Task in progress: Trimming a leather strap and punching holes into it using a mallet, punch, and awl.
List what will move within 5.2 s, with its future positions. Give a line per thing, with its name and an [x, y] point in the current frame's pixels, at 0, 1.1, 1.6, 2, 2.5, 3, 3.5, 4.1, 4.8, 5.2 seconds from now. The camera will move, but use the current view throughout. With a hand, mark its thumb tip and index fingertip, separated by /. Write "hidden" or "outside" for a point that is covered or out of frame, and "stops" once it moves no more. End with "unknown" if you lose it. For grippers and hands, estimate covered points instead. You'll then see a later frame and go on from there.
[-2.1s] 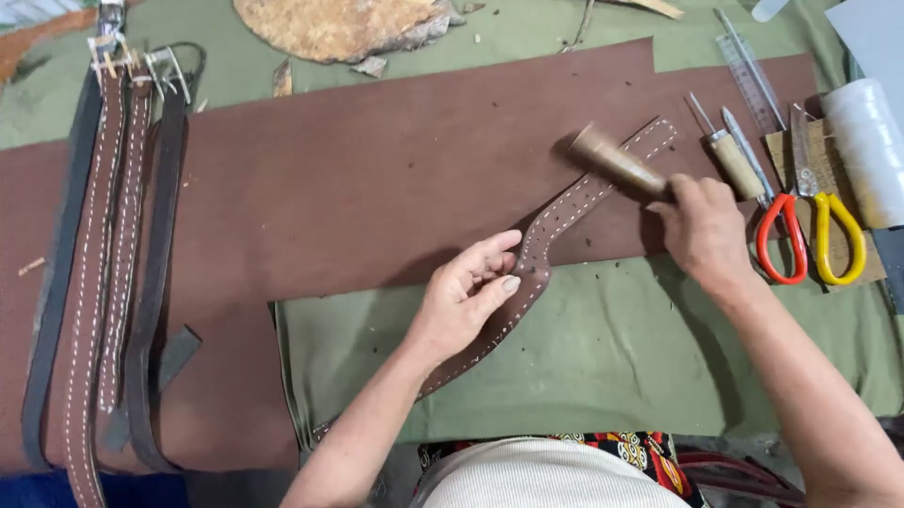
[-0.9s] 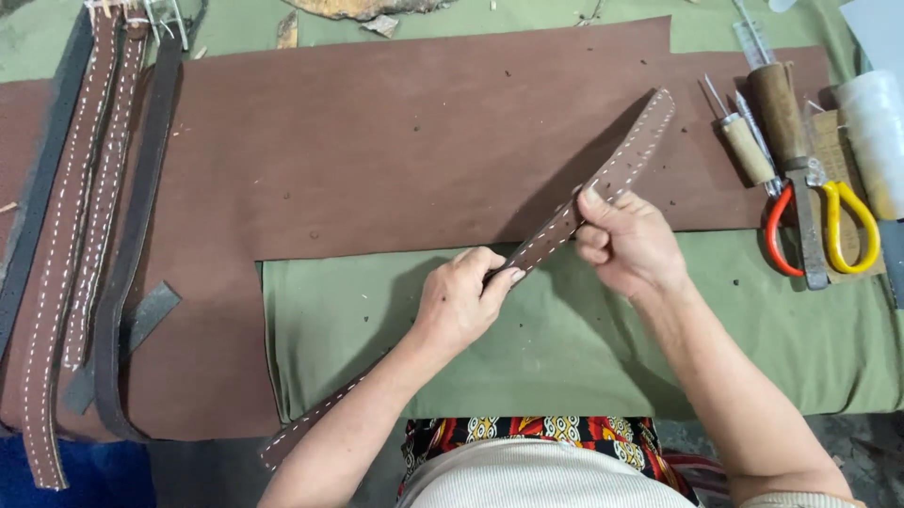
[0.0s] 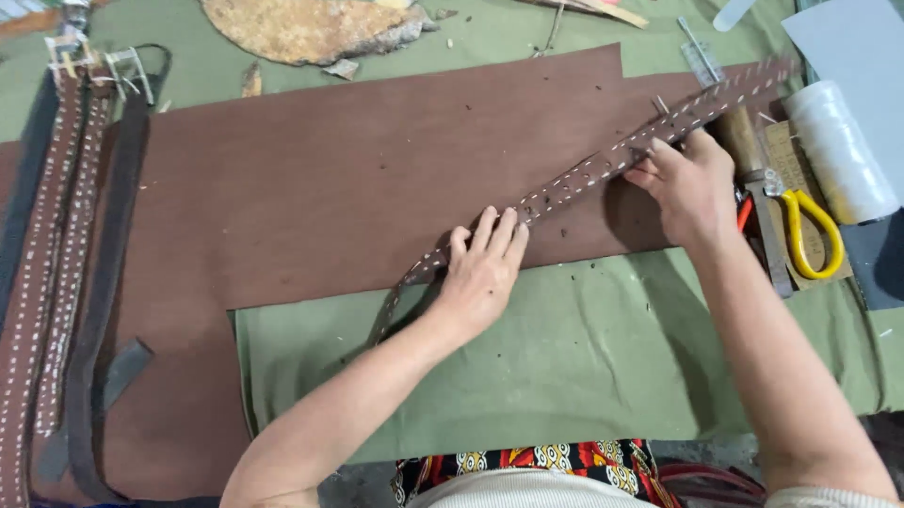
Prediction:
brown stitched leather strap: [548, 198] [539, 210] [535, 209] [535, 208] [520, 217] [529, 213] [526, 210] [537, 207] [503, 196] [520, 205]
left hand: [499, 261]/[520, 228] [389, 303]/[402, 265] [545, 220]/[536, 191] [535, 215]/[533, 195] [506, 201]/[521, 192] [514, 219]/[520, 201] [514, 218]/[513, 204] [517, 213]/[518, 203] [509, 179]/[510, 180] [520, 196]/[522, 202]
right hand: [652, 142]/[647, 126] [610, 208]/[598, 190] [608, 208]/[606, 194] [654, 190]/[651, 180] [743, 198]/[766, 174] [600, 216]/[597, 204] [532, 199]/[532, 190] [581, 192]/[587, 180] [772, 184]/[775, 177] [821, 221]/[823, 212]

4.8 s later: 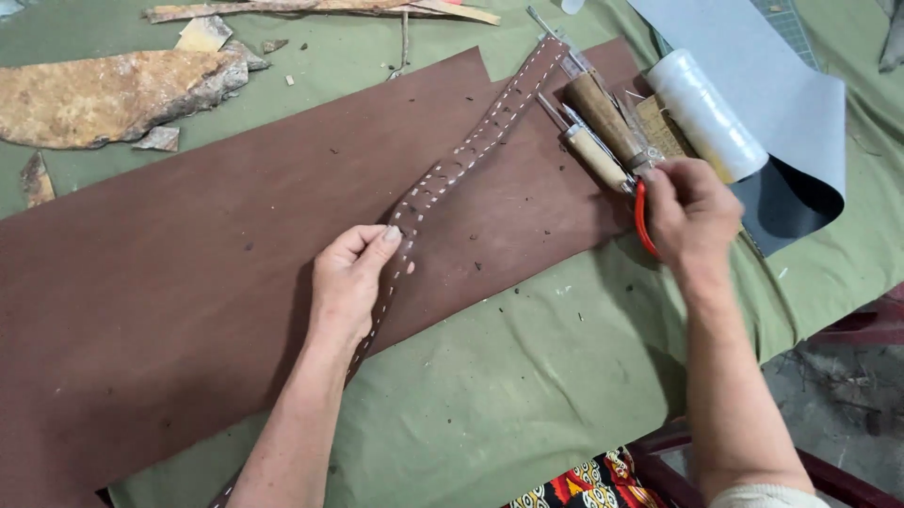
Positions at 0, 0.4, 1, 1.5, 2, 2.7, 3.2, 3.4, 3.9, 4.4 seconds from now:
brown stitched leather strap: [395, 251] [417, 257] [417, 270] [415, 267] [413, 268] [422, 264] [428, 261] [426, 266] [425, 280] [423, 286]
red and yellow handled scissors: [653, 172] [663, 175] [666, 172] [672, 168] [672, 169] [783, 204] [569, 283] [573, 300] [551, 266] [547, 241]
left hand: [396, 232]/[398, 231] [414, 248]/[419, 253] [414, 255]/[421, 243] [410, 237]/[423, 250] [432, 252]/[423, 266] [418, 246]/[426, 250] [430, 252]/[421, 259] [424, 245]/[428, 251] [423, 243]/[434, 252] [420, 247]/[427, 269]
right hand: [655, 170]/[656, 163] [703, 190]/[702, 180] [695, 198]/[690, 165] [696, 221]/[689, 179] [676, 207]/[683, 171] [748, 167]/[734, 177] [584, 333]/[544, 277] [557, 349]/[524, 293] [533, 322]/[530, 251] [535, 281]/[519, 223]

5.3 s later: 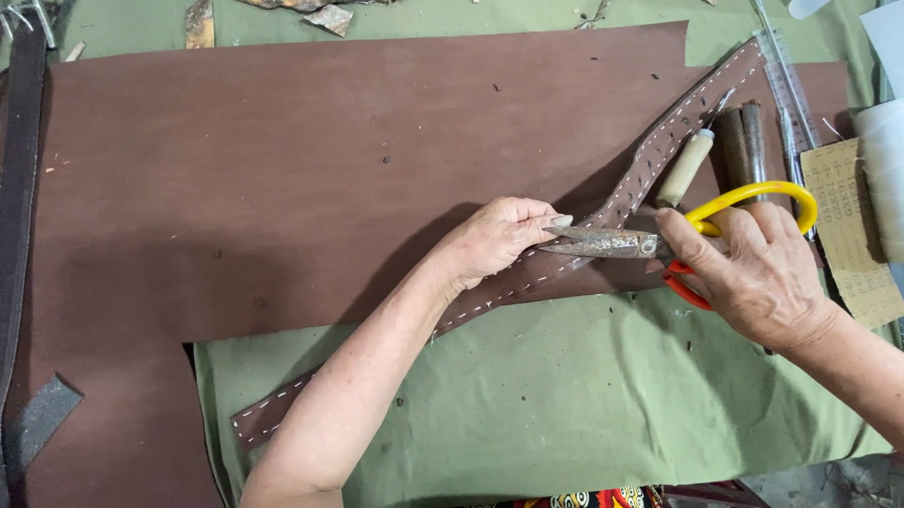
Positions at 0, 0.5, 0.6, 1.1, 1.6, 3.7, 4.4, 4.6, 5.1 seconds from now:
brown stitched leather strap: [548, 262] [546, 262] [546, 262] [547, 262] [547, 261] [535, 225] [538, 218] [549, 223] [551, 226]
red and yellow handled scissors: [664, 246] [659, 243] [659, 241] [662, 239] [660, 243] outside stops
awl with pale wooden handle: [691, 159] [691, 159] [691, 159] [691, 159] [691, 159] [691, 159] [691, 159] [751, 130] [763, 147]
left hand: [568, 219]/[546, 247] [566, 215]/[540, 241] [565, 214]/[544, 242] [560, 210]/[548, 240] [563, 218]/[548, 241] [533, 247]/[519, 216] [546, 256]/[532, 195] [558, 252]/[546, 207] [556, 258]/[548, 210]
right hand: [654, 266]/[663, 214] [686, 229]/[666, 214] [695, 222]/[666, 212] [640, 266]/[662, 212] [643, 269]/[666, 219] unknown

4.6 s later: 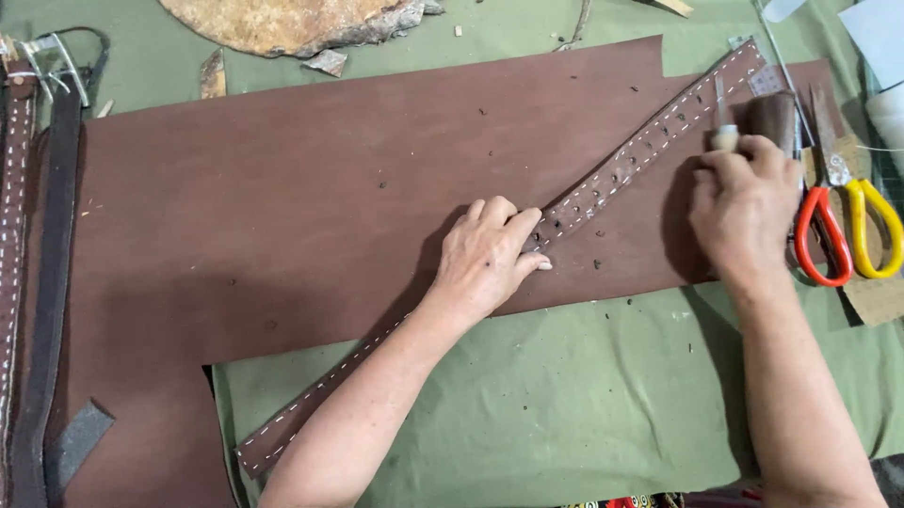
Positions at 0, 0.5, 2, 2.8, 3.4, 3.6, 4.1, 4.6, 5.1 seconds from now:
brown stitched leather strap: [534, 240] [538, 243] [530, 234] [522, 236] [522, 240] [546, 241] [561, 264] [593, 206] [570, 196]
awl with pale wooden handle: [725, 138] [736, 154] [717, 163] [901, 174] [814, 172] [699, 244] [693, 228] [763, 197] [743, 202]
left hand: [545, 267]/[530, 225] [544, 273]/[532, 228] [536, 267]/[516, 222] [536, 267]/[517, 223] [533, 269]/[512, 227] [544, 256]/[540, 238] [556, 260]/[560, 254] [470, 274]/[475, 238] [385, 226]/[383, 203]
right hand: [699, 175]/[696, 160] [625, 173]/[627, 151] [726, 203]/[738, 170] [851, 157]/[872, 152] [794, 168]/[809, 160] [676, 187]/[660, 188] [693, 154]/[677, 167] [741, 146]/[797, 175] [728, 139]/[754, 175]

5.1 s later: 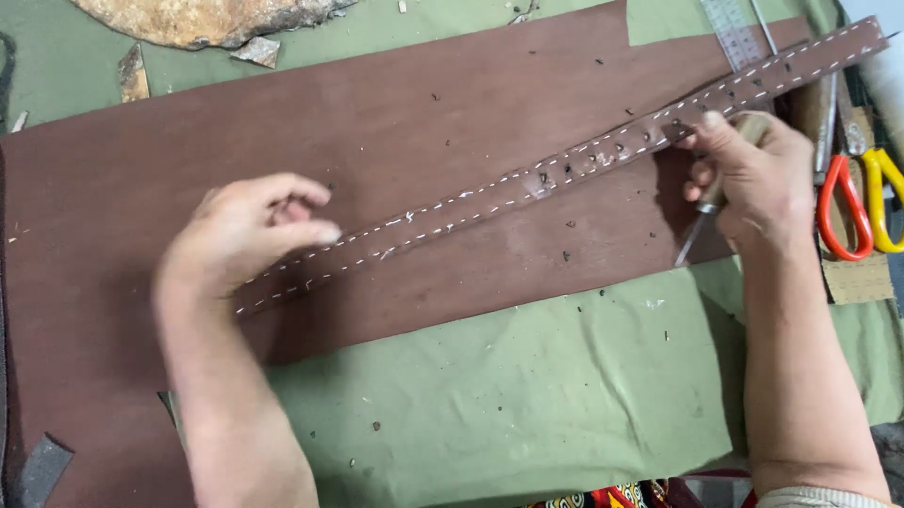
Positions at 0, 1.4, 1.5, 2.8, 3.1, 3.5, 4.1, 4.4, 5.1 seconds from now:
brown stitched leather strap: [540, 182] [527, 190] [526, 191] [525, 193] [539, 202] stops
chisel with thick wooden handle: [809, 120] [809, 120] [809, 120] [809, 120] [809, 120] [809, 120] [845, 193] outside [692, 167]
awl with pale wooden handle: [720, 181] [630, 112] [628, 115] [624, 132] [566, 177] [566, 166] [555, 160] [553, 158] [563, 174]
left hand: [336, 232]/[334, 206] [528, 225]/[507, 183] [529, 224]/[506, 183] [530, 225]/[508, 182] [565, 222]/[547, 117] [608, 187]/[596, 139] [580, 181]/[585, 144] [578, 182]/[583, 146] [579, 191]/[564, 186]
right hand: [703, 113]/[731, 152] [600, 116]/[605, 122] [596, 117]/[602, 126] [565, 147]/[589, 144] [528, 197]/[551, 163] [578, 195]/[585, 166] [831, 154]/[844, 185] outside [683, 191]/[704, 96]

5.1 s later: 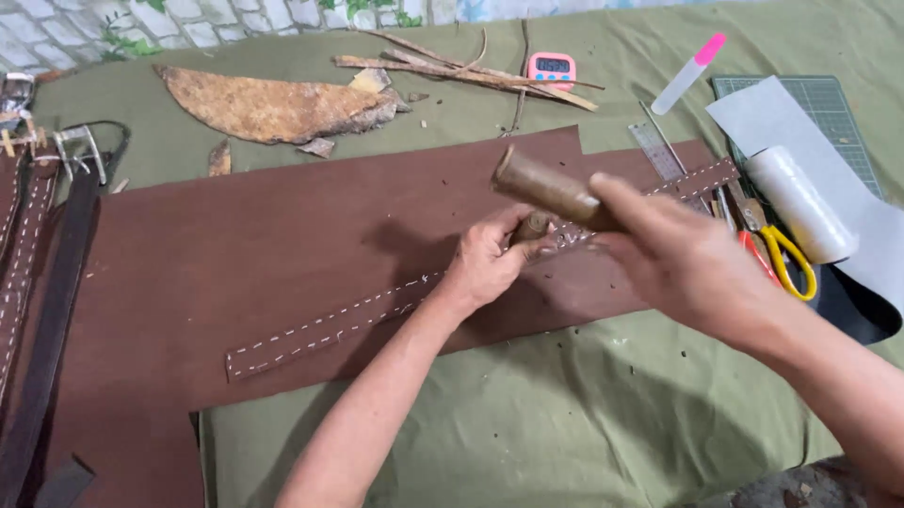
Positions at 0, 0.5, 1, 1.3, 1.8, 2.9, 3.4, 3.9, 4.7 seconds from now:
chisel with thick wooden handle: [607, 213] [642, 210] [574, 230] [572, 228] [573, 207] [617, 222] stops
awl with pale wooden handle: [531, 229] [525, 226] [522, 215] [518, 211] [533, 224] [507, 210] [509, 201] [496, 193] [499, 199]
left hand: [543, 240]/[533, 237] [538, 239]/[545, 212] [537, 240]/[534, 198] [536, 234]/[533, 196] [529, 242]/[542, 219] [530, 230]/[511, 197] [526, 220]/[517, 193] [511, 209]/[494, 173] [514, 214]/[499, 181]
right hand: [614, 240]/[617, 177] [625, 210]/[629, 164] [563, 216]/[559, 207] [561, 214]/[557, 206] [644, 237]/[643, 190] [512, 287]/[509, 258] stops

